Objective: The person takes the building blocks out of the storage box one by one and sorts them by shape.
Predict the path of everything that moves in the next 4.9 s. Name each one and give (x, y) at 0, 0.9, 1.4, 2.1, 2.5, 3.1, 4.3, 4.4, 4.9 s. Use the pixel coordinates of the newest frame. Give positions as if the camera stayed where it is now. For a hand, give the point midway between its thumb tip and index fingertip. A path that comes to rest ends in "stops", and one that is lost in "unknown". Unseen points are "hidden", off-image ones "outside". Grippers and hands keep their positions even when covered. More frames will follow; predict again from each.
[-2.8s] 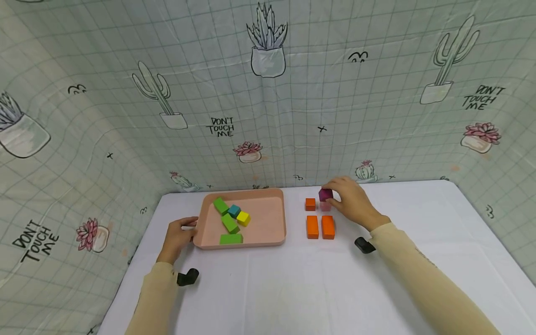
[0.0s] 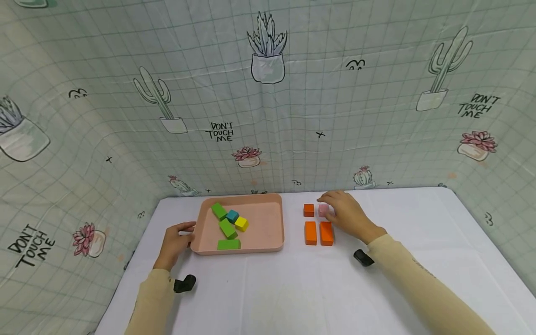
yellow cube: (242, 223) (242, 223) (242, 223) (241, 225) (241, 226) (250, 230) (311, 205) (318, 205) (351, 205)
right hand: (322, 206) (274, 218) (257, 221) (246, 225) (244, 226) (251, 227) (311, 208) (319, 207) (351, 204)

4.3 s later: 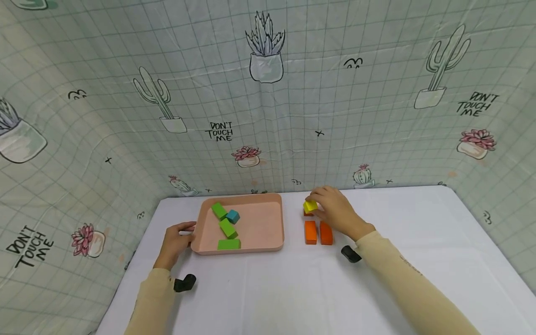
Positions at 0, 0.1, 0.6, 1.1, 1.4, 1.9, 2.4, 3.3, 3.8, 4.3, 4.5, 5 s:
yellow cube: (311, 205) (318, 205) (350, 204) (361, 206) (361, 210) stops
right hand: (310, 207) (318, 206) (351, 203) (361, 206) (360, 208) (356, 209) (351, 204) (288, 218) (267, 225) (252, 223) (247, 220) (240, 216)

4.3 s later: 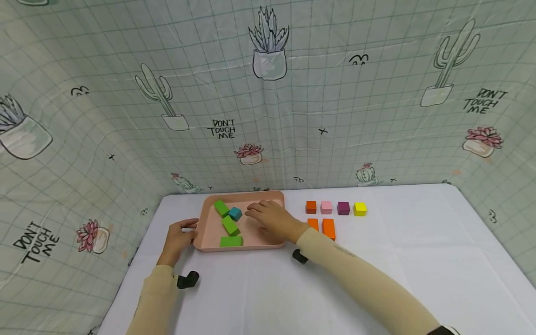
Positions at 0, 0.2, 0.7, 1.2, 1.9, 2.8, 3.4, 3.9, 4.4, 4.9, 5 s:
teal cube: (235, 213) (235, 213) (235, 213) (235, 213) (238, 217) (255, 216) (278, 208) (308, 202) (339, 199) (359, 204) (365, 204)
right hand: (254, 221) (249, 218) (243, 214) (239, 213) (238, 215) (256, 213) (279, 207) (310, 203) (341, 200) (361, 203) (366, 204)

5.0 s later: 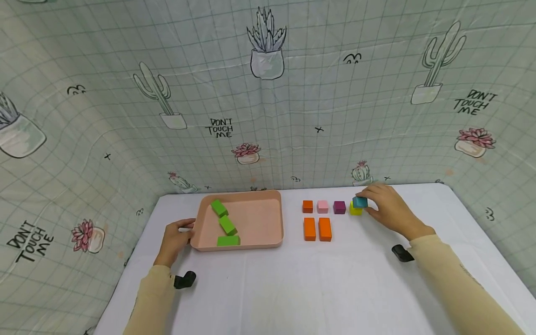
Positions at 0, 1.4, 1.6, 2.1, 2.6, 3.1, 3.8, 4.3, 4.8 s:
teal cube: (360, 202) (371, 208) stops
right hand: (361, 202) (372, 207) (372, 207) (370, 205) (350, 207) (328, 216) (289, 226) (267, 226) (246, 229)

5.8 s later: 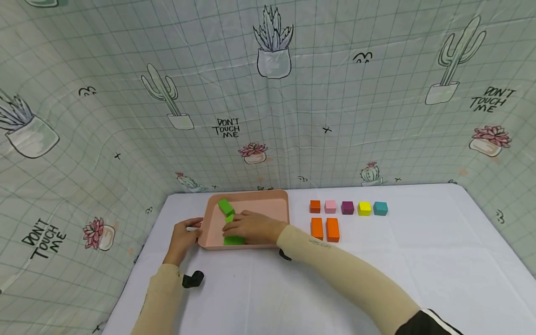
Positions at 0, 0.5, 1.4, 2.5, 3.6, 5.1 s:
green rectangular block: (234, 240) (234, 241) (249, 235) (312, 213) (352, 229) (349, 229)
right hand: (236, 235) (233, 238) (247, 231) (312, 213) (353, 228) (335, 214)

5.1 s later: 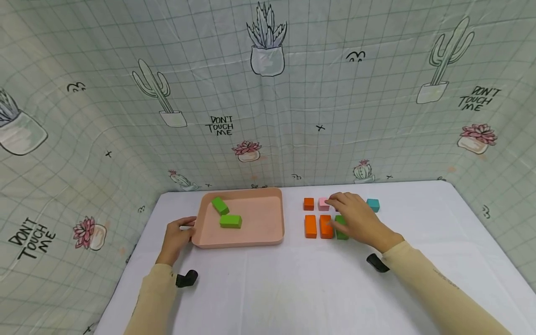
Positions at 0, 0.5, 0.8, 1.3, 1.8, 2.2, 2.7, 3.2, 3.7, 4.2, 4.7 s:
green rectangular block: (230, 221) (230, 221) (230, 221) (230, 221) (230, 221) (230, 221) (230, 223) (230, 224) (237, 227) (252, 210) (284, 207)
right hand: (328, 211) (291, 206) (273, 205) (254, 208) (242, 211) (239, 211) (231, 213) (230, 219) (240, 221) (254, 209) (285, 205)

